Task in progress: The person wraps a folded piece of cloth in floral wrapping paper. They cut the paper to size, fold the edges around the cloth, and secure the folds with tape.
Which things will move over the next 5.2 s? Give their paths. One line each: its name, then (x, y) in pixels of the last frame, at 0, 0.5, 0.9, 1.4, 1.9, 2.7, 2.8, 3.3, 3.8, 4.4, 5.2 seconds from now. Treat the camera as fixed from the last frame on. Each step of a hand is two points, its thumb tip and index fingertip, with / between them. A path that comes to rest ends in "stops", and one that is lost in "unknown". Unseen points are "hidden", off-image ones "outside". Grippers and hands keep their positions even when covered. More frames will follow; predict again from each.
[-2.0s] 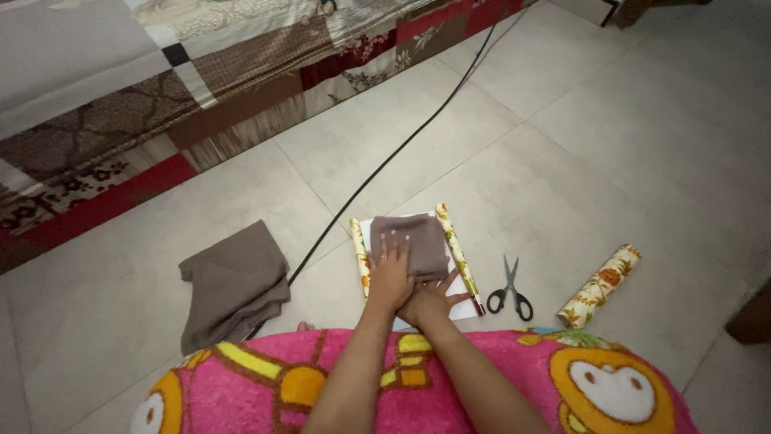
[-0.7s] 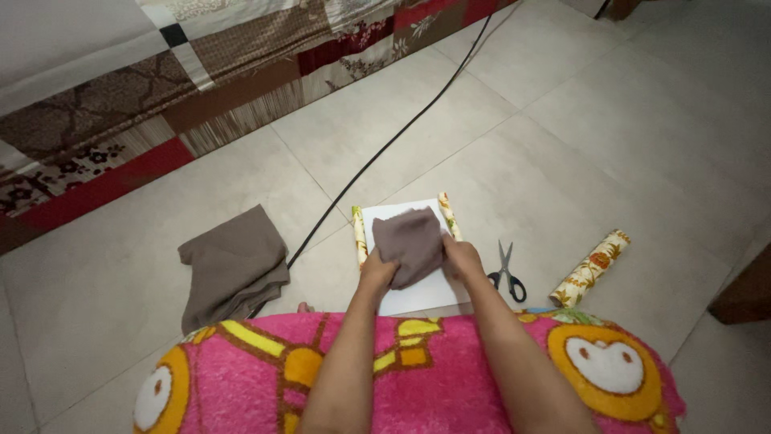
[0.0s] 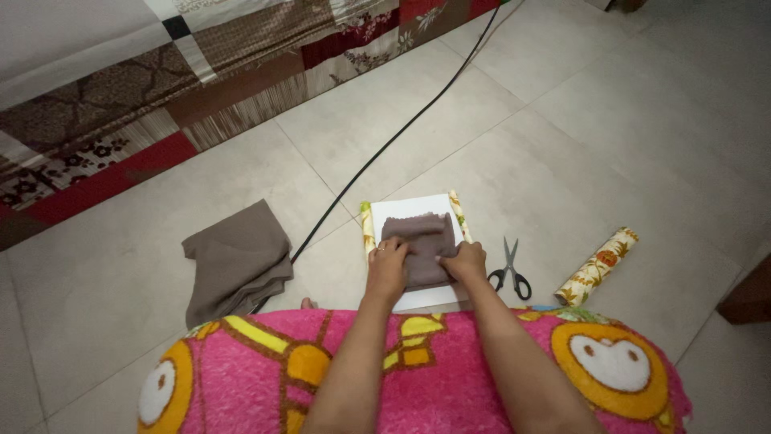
left hand: (401, 261)/(412, 247) (398, 278)/(412, 253) (390, 265)/(399, 249) (411, 266)/(397, 251) (403, 238)/(394, 237) (407, 244)/(390, 244) (405, 244)/(383, 241) (398, 251)/(388, 248) (366, 255)/(361, 238) (389, 314)/(387, 273) (367, 263)/(347, 238)
right hand: (437, 260)/(458, 253) (435, 263)/(461, 241) (432, 288)/(438, 235) (449, 250)/(459, 245) (448, 237)/(456, 247) (424, 276)/(418, 240) (424, 276)/(415, 239) (423, 274)/(406, 247) stops

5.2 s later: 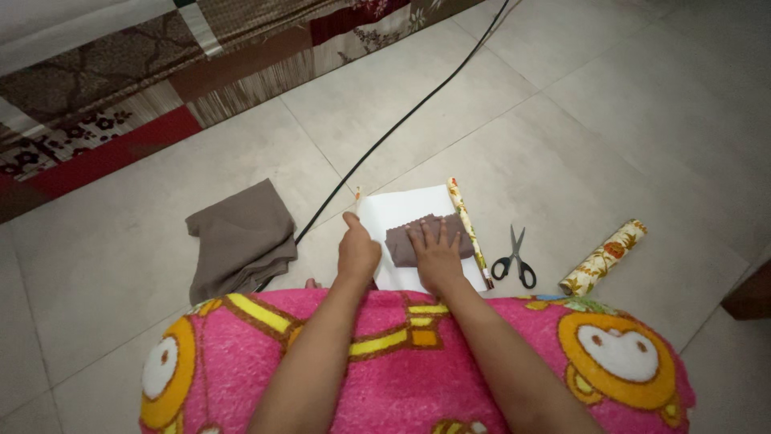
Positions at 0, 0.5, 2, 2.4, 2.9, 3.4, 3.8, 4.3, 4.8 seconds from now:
left hand: (371, 244)/(351, 217) (425, 250)/(405, 224) (430, 296)/(410, 251) (431, 302)/(410, 255) (411, 270)/(414, 241) (434, 275)/(415, 231) (423, 265)/(415, 230) (423, 263)/(410, 225) (425, 263)/(410, 224)
right hand: (425, 258)/(410, 226) (420, 281)/(416, 236) (422, 272)/(422, 223) (429, 261)/(423, 219) (437, 263)/(420, 221) (431, 249)/(422, 221) (436, 260)/(419, 220) (431, 250)/(418, 217) (424, 256)/(419, 214)

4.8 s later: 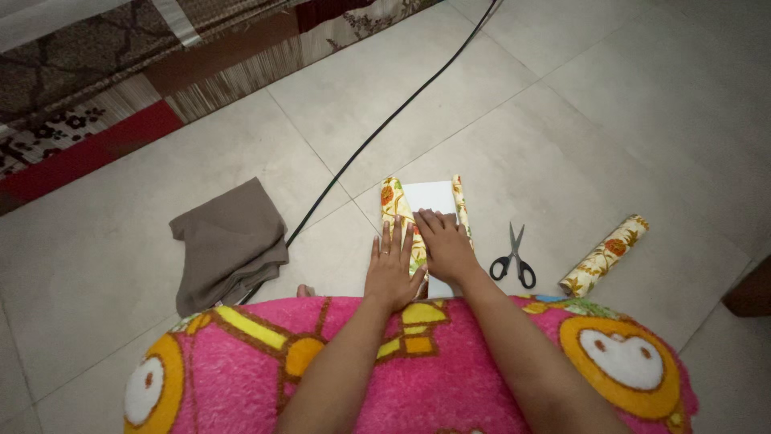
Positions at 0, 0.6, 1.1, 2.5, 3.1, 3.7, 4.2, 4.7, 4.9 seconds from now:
left hand: (425, 264)/(409, 224) (430, 263)/(409, 225) (429, 266)/(413, 228) (438, 263)/(444, 230) (437, 261)/(444, 228) (438, 262)/(442, 228) (436, 265)/(438, 237) (439, 263)/(443, 227) (439, 264)/(443, 228)
right hand: (423, 256)/(417, 213) (449, 230)/(448, 219) (414, 224)/(419, 235) (462, 227)/(478, 223) (470, 226)/(472, 219) (470, 216)/(478, 214) (446, 228)/(454, 229) (458, 239)/(460, 221) (450, 251)/(461, 226)

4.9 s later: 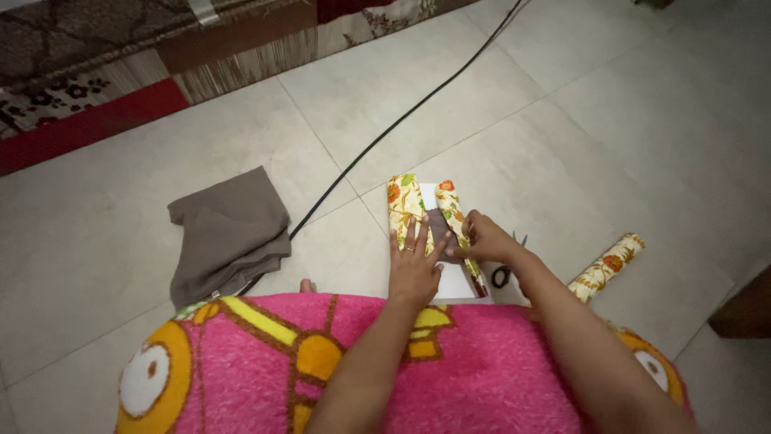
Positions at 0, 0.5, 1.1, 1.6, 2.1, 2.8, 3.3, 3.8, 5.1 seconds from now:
left hand: (443, 267)/(449, 231) (441, 267)/(447, 235) (439, 261)/(445, 238) (428, 258)/(435, 224) (437, 264)/(446, 227) (428, 261)/(441, 225) (433, 265)/(440, 225) (431, 264)/(439, 224) (415, 246)/(431, 221)
right hand: (453, 254)/(465, 230) (455, 248)/(462, 246) (445, 241)/(452, 251) (452, 239)/(464, 247) (448, 243)/(464, 237) (451, 253)/(457, 242) (447, 266)/(457, 252) (447, 273)/(451, 270) (444, 270)/(451, 212)

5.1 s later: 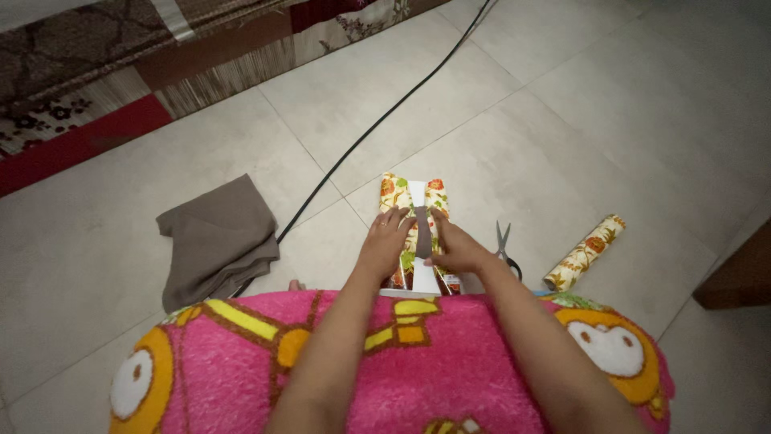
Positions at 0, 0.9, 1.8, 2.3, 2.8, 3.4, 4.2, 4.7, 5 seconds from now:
left hand: (400, 242)/(414, 218) (398, 264)/(413, 208) (400, 275)/(404, 202) (400, 271)/(402, 202) stops
right hand: (430, 264)/(433, 208) (439, 274)/(428, 209) (441, 274)/(425, 210) (441, 272)/(424, 210) (442, 270)/(424, 208) (466, 208)/(473, 186) (506, 212)/(510, 208) (485, 225)/(484, 214) (465, 247)/(463, 224)

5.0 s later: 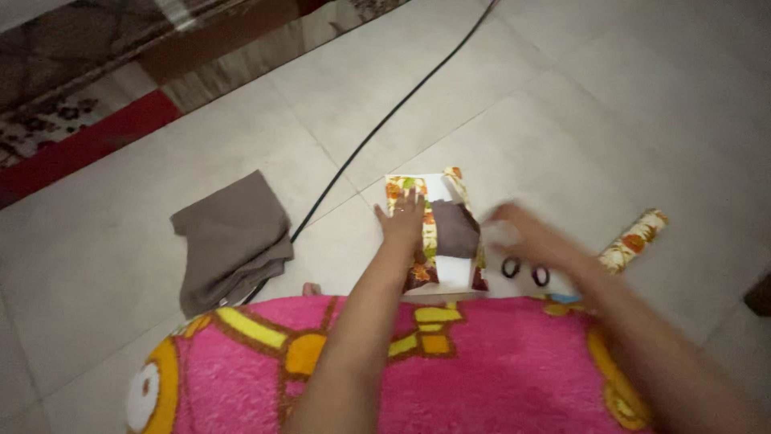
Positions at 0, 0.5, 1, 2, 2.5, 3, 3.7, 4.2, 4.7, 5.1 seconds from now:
floral wrapping paper sheet: (435, 233) (419, 229) (411, 230) (432, 233) stops
yellowish tape roll: hidden hidden hidden (427, 181) (446, 177) (445, 165) (444, 174) (456, 176) (454, 173) (453, 159)
left hand: (419, 266)/(420, 195) (406, 262)/(403, 190) (404, 267)/(397, 192) (423, 270)/(413, 195) (424, 270)/(411, 194) unknown
right hand: (487, 247)/(485, 220) (703, 300)/(718, 299) outside (453, 175)/(436, 172) (473, 162)/(450, 175) (475, 163)/(444, 159) (471, 164)/(448, 175) (469, 158)/(453, 175) (473, 158)/(456, 174) (471, 166)/(448, 158)

